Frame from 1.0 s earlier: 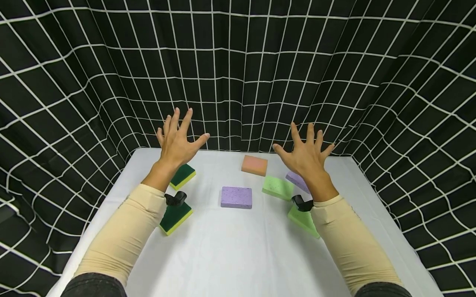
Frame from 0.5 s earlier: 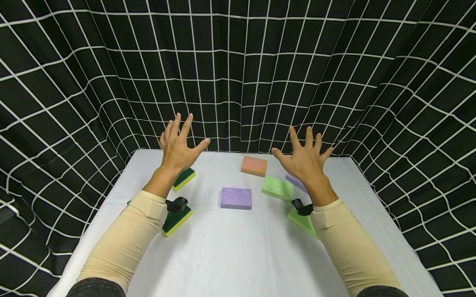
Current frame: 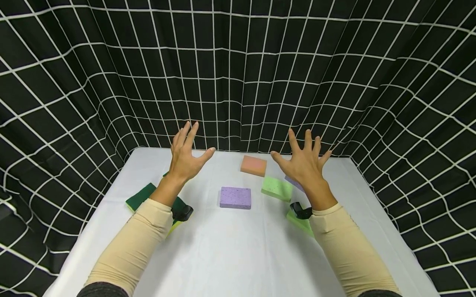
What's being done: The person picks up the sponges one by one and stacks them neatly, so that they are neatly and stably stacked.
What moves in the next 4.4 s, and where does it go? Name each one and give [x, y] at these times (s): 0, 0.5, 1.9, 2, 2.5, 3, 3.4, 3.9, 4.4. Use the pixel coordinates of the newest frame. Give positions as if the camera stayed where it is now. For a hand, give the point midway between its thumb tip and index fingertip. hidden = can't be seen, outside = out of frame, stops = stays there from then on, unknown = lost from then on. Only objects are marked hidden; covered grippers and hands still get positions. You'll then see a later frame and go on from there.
left hand: [210, 136] [218, 151] [228, 182] [228, 184] [228, 190] [230, 194] stops

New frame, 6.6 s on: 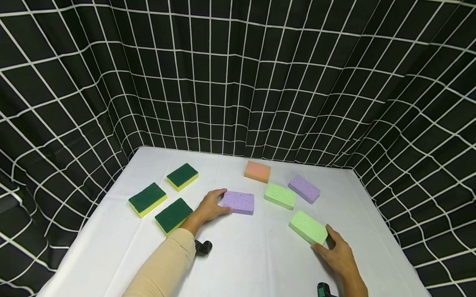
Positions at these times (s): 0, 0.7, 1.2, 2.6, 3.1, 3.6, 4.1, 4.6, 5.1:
light green sponge: [309, 229] [319, 220] [320, 215] [292, 193] [278, 189] [264, 186] [252, 190] [244, 192] [241, 196]
right hand: [326, 236] [335, 227] [338, 222] [311, 199] [296, 194] [281, 190] [269, 191] [260, 192] [257, 196]

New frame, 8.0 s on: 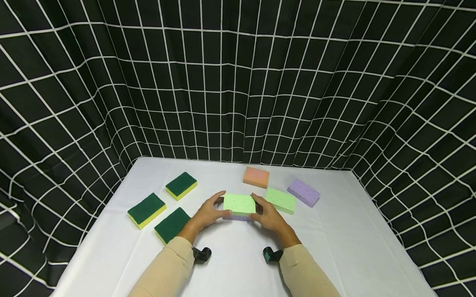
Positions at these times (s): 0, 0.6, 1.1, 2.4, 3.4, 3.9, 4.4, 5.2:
right hand: [255, 204] [255, 204] [255, 204] [288, 174] [296, 185] [296, 195] [293, 200] [295, 201]

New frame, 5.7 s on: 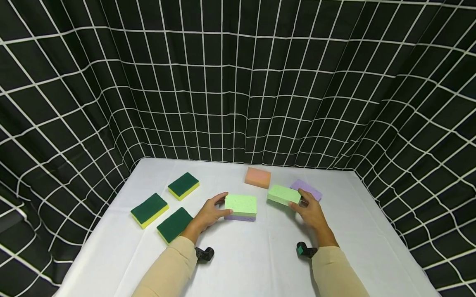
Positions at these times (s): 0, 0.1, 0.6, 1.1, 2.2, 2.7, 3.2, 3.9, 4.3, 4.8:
light green sponge: [284, 196] [284, 194] [287, 186] [285, 181] [263, 179] [249, 185] [243, 193] [241, 199] stops
right hand: [299, 196] [300, 195] [303, 186] [303, 181] [281, 180] [267, 185] [259, 191] [256, 197] stops

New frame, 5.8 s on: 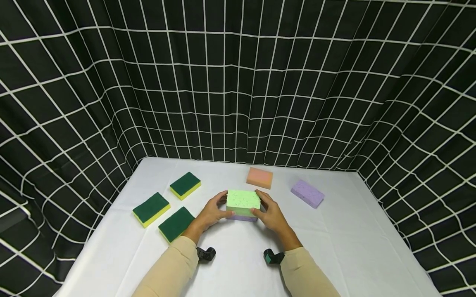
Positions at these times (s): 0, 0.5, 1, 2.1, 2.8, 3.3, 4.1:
right hand: [258, 199] [258, 199] [258, 200] [279, 177] [316, 162] [330, 161] [330, 182]

